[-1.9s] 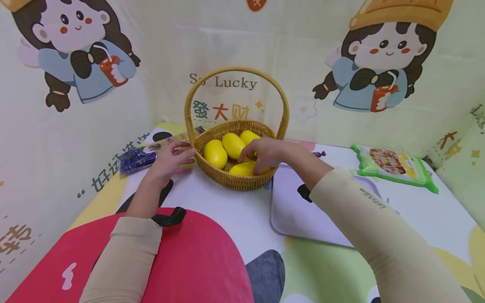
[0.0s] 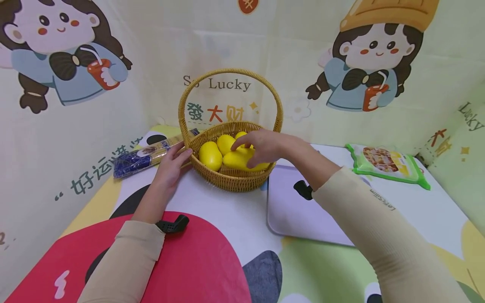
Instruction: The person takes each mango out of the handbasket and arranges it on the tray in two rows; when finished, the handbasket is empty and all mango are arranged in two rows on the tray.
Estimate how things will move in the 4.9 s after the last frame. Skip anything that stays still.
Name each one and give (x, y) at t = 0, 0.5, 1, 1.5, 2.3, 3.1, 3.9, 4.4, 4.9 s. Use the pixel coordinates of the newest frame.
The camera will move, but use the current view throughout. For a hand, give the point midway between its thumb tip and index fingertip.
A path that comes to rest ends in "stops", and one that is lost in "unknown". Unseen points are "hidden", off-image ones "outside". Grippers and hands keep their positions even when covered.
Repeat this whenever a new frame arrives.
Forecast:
yellow mango: (246, 160) (257, 153) (284, 151) (302, 162) (295, 180) (289, 182) (285, 179) stops
right hand: (240, 159) (252, 151) (280, 147) (297, 155) (288, 173) (283, 178) (283, 170) (265, 151) (244, 147)

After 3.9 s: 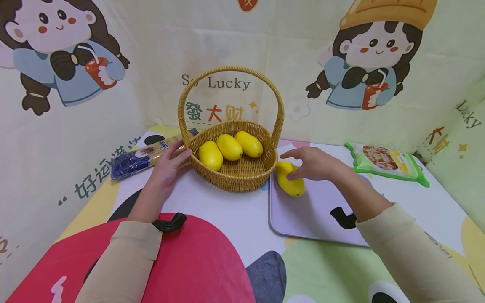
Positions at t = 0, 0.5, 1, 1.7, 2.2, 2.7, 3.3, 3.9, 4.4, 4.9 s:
yellow mango: (249, 144) (249, 144) (249, 144) (249, 144) (251, 142) (251, 142) (251, 144) (247, 142) (250, 137) (254, 132)
right hand: (284, 168) (266, 150) (245, 146) (242, 133) (242, 138) (244, 142) (243, 146) (243, 142) (247, 138) (248, 135)

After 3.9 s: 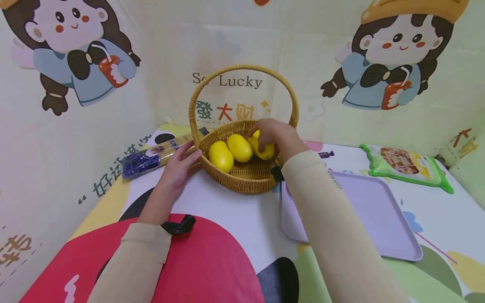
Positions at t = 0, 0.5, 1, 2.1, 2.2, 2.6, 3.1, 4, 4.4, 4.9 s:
yellow mango: (261, 146) (264, 141) (264, 135) (284, 147) (287, 148) (306, 152) (342, 154) (374, 175) (381, 188) (380, 193)
right hand: (255, 143) (259, 138) (260, 136) (281, 148) (285, 149) (303, 155) (339, 157) (374, 176) (380, 189) (380, 194)

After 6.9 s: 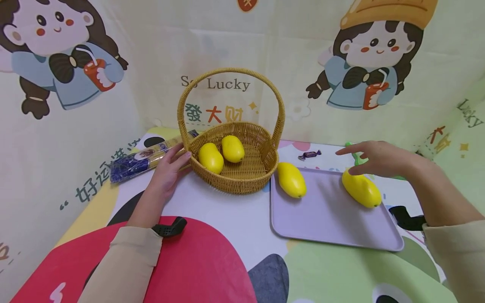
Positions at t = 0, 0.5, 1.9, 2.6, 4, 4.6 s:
right hand: (345, 165) (317, 149) (257, 136) (242, 137) (229, 144) (230, 150)

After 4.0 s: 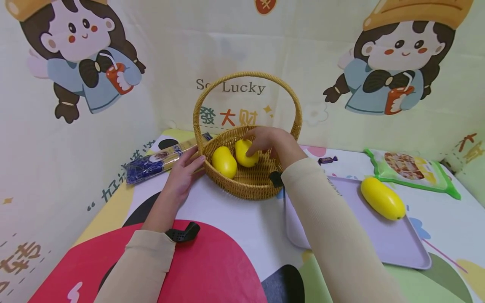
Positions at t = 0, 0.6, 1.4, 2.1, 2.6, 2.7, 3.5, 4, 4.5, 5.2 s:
yellow mango: (246, 153) (248, 156) (255, 142) (265, 137) (271, 146) (272, 148) (287, 166) (304, 182) (311, 201) (309, 223)
right hand: (243, 147) (244, 154) (253, 138) (263, 133) (271, 142) (272, 144) (288, 164) (304, 181) (309, 201) (304, 224)

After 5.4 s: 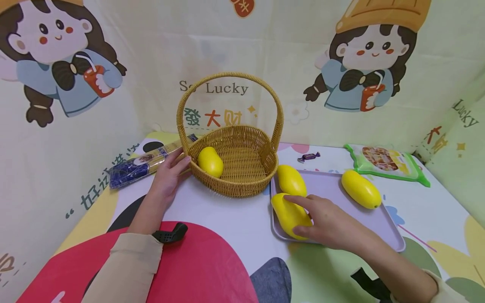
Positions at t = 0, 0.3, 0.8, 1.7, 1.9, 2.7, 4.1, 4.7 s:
right hand: (289, 219) (291, 218) (294, 217) (279, 172) (272, 161) (251, 139) (212, 146) (207, 154)

